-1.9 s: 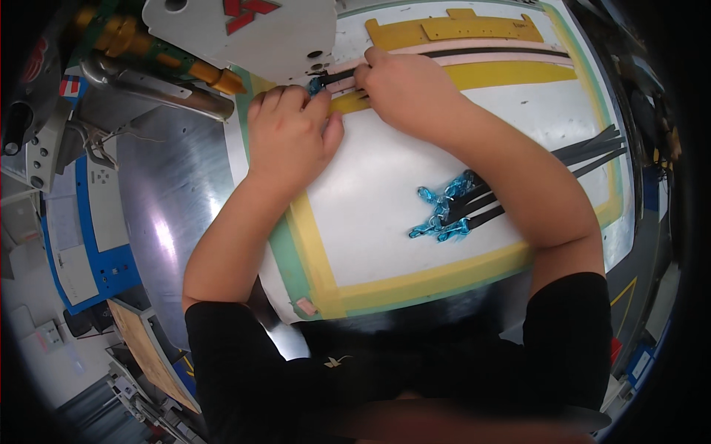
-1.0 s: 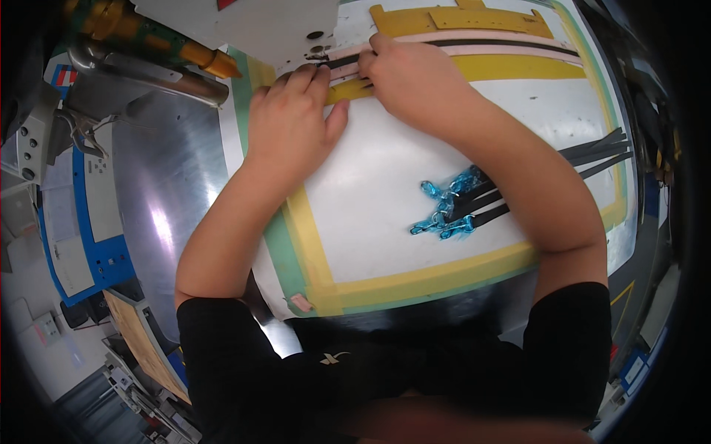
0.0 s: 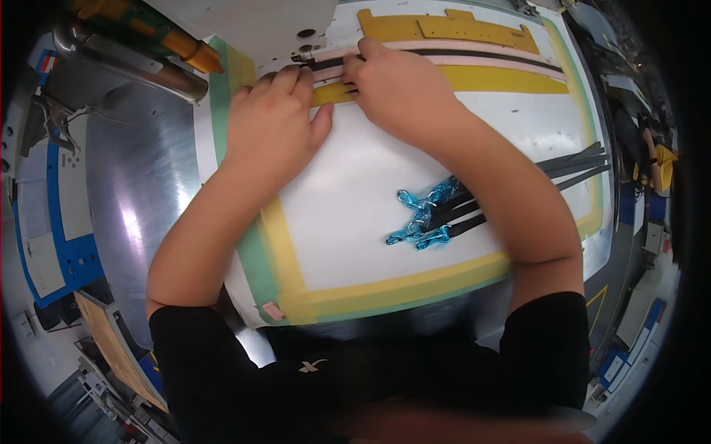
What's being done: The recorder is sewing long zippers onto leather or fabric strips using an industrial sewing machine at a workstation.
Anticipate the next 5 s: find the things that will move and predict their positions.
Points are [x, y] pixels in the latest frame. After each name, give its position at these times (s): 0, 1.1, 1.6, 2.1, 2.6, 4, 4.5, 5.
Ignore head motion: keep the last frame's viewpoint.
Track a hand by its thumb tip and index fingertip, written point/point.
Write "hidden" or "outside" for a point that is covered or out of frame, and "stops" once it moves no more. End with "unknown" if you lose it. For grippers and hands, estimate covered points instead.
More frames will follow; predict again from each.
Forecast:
black strap with blue clasp: [442, 51] [454, 50] [445, 50] [436, 47] [419, 47] [409, 44] [395, 48] [374, 50]
left hand: [322, 108]/[304, 73] [324, 101]/[313, 71] [353, 95]/[327, 66] [372, 93]/[348, 61] [387, 90]/[364, 55] [430, 86]/[400, 48] [445, 88]/[419, 49] [452, 87]/[428, 49]
right hand: [367, 80]/[362, 75] [389, 75]/[366, 58] [401, 74]/[382, 59] [427, 68]/[409, 55] [434, 69]/[417, 53] [474, 70]/[456, 55] [472, 70]/[455, 57] [487, 71]/[471, 56]

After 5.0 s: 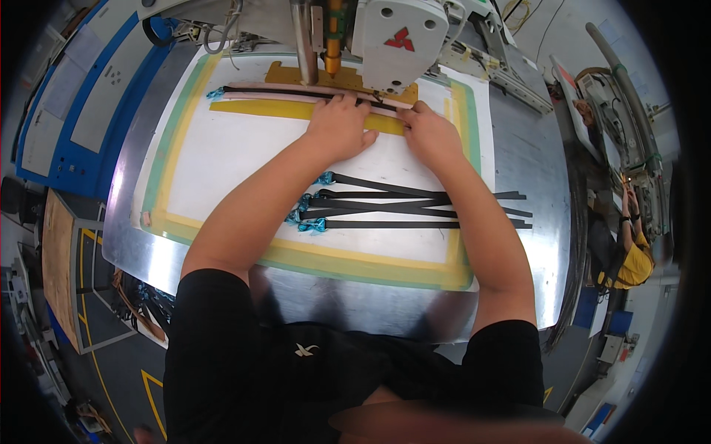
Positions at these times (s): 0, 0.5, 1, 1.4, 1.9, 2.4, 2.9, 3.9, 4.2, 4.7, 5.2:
black strap with blue clasp: [328, 97] [320, 96] [317, 96] [314, 95] [301, 95] [304, 89] [320, 101] [314, 104] [316, 98] [345, 104] [352, 115]
bunch of black straps with blue clasps: [400, 206] [400, 206] [400, 206] [400, 206] [400, 206] [400, 206] [400, 206] [400, 206] [407, 202] [411, 212] [352, 199]
left hand: [373, 134]/[368, 106] [379, 135]/[374, 110] [384, 135]/[378, 110] [386, 138]/[382, 111] [387, 139]/[386, 111] [369, 135]/[359, 108] [283, 126]/[278, 101] [275, 124]/[266, 100] [292, 120]/[282, 96] [324, 130]/[314, 107] [282, 132]/[279, 109]
right hand: [409, 129]/[402, 118] [415, 128]/[407, 118] [424, 132]/[416, 121] [422, 132]/[413, 121] [413, 133]/[403, 121] [422, 129]/[409, 109] [439, 137]/[426, 122] [421, 125]/[419, 105] [427, 211]/[423, 164] [409, 231]/[408, 201] [332, 212]/[335, 186]

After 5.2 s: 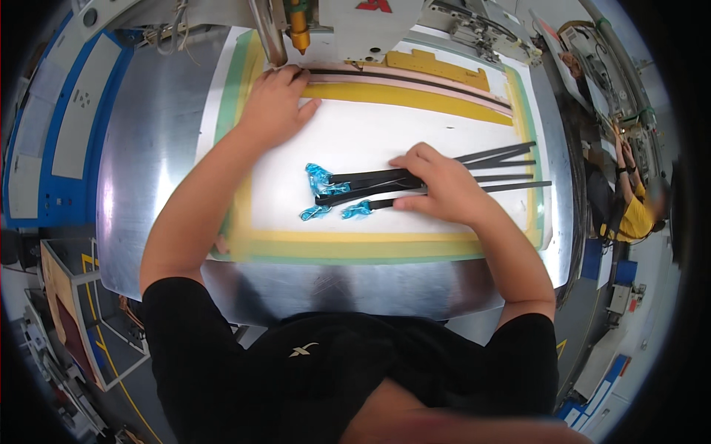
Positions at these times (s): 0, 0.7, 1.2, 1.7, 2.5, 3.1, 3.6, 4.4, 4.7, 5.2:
bunch of black straps with blue clasps: [422, 180] [408, 174] stops
left hand: [313, 100]/[304, 73] [317, 107]/[311, 68] [288, 88]/[288, 70] [307, 105]/[296, 68] [311, 104]/[296, 67] [312, 103]/[297, 66] [312, 102]/[297, 66] [309, 96]/[298, 67] [311, 96]/[298, 66] [314, 94]/[303, 65]
right hand: [398, 196]/[397, 164] [368, 85]/[366, 73] [366, 84]/[364, 71] [363, 86]/[364, 74] [355, 90]/[342, 72] [356, 90]/[343, 72] [357, 90]/[342, 71] [370, 86]/[354, 72] [370, 87]/[358, 77] [377, 86]/[362, 75]

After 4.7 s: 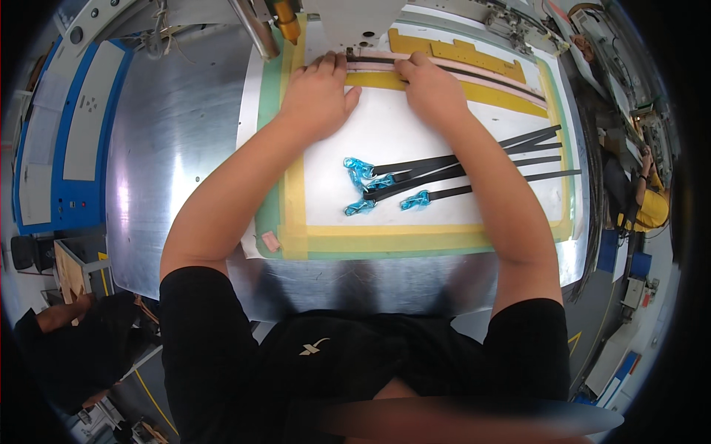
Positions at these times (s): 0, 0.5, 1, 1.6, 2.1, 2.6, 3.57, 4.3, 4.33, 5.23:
black strap with blue clasp: [440, 68] [441, 65] [431, 62] [423, 61] [419, 59] [414, 60] [404, 58] [396, 58] [396, 58] [405, 61]
left hand: [353, 87]/[337, 54] [358, 85]/[343, 54] [374, 86]/[361, 57] [390, 87]/[374, 55] [402, 88]/[389, 56] [422, 93]/[404, 59] [444, 103]/[425, 62] [462, 108]/[438, 66] [462, 108]/[437, 67] [475, 112]/[454, 72]
right hand: [415, 79]/[400, 67] [422, 78]/[405, 65] [434, 78]/[416, 66] [449, 80]/[430, 66] [450, 81]/[431, 68] [462, 84]/[445, 69] [475, 84]/[456, 74] [490, 89]/[471, 76] [490, 89]/[471, 76] [502, 99]/[486, 84]

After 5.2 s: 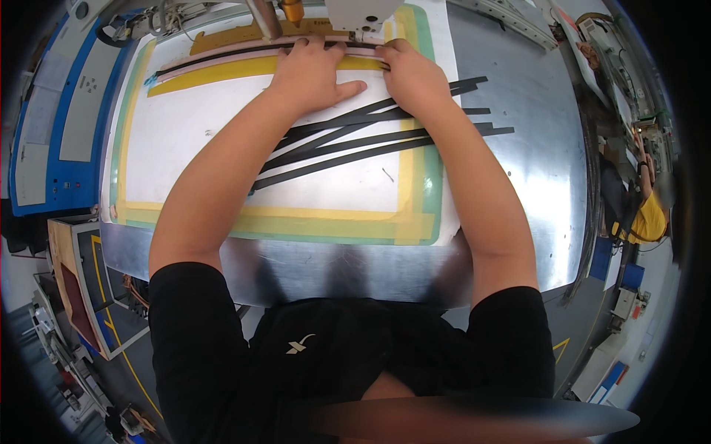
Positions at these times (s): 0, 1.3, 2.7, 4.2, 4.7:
black strap with blue clasp: [267, 48] [253, 51] [233, 152] [652, 295] [550, 320]
bunch of black straps with blue clasps: [350, 134] [350, 134] [350, 134] [365, 144] [345, 143]
left hand: [356, 87]/[333, 48] [170, 69]/[155, 74] [141, 242]/[146, 265] [241, 183]/[253, 150] [211, 146]/[214, 128]
right hand: [396, 68]/[379, 54] [387, 81]/[386, 70] [365, 68]/[357, 57] unknown

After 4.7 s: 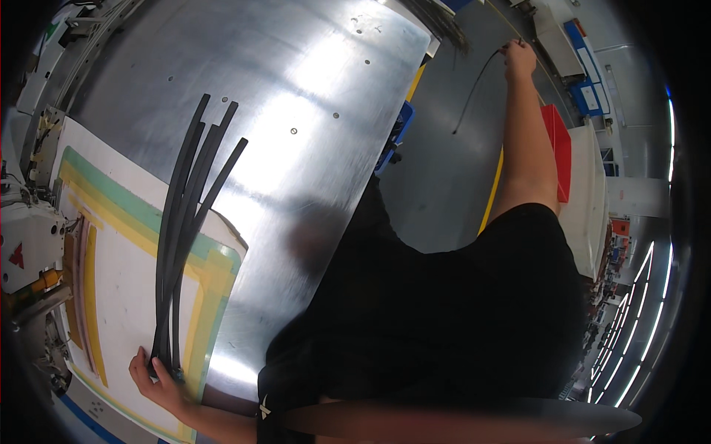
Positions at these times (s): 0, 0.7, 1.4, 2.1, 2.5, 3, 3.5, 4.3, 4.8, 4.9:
black strap with blue clasp: [475, 83] [426, 44] hidden hidden hidden hidden hidden hidden hidden hidden
bunch of black straps with blue clasps: [178, 239] [185, 237] [190, 216] [156, 296] stops
black strap with blue clasp: hidden hidden [144, 248] [116, 260] [92, 260] [76, 245] [76, 249] [80, 232] stops
left hand: [151, 360]/[138, 350] [159, 377]/[148, 366] [141, 305]/[133, 301] [110, 311]/[106, 296] [99, 293]/[85, 294] [93, 303]/[80, 293] stops
right hand: [511, 39]/[509, 39] [447, 65]/[447, 65] [198, 273]/[167, 261] [112, 289]/[98, 285] [96, 279]/[94, 285] [89, 258]/[83, 269] [83, 269]/[82, 280] [78, 268]/[76, 258] [83, 240]/[76, 214] [85, 220]/[81, 198]

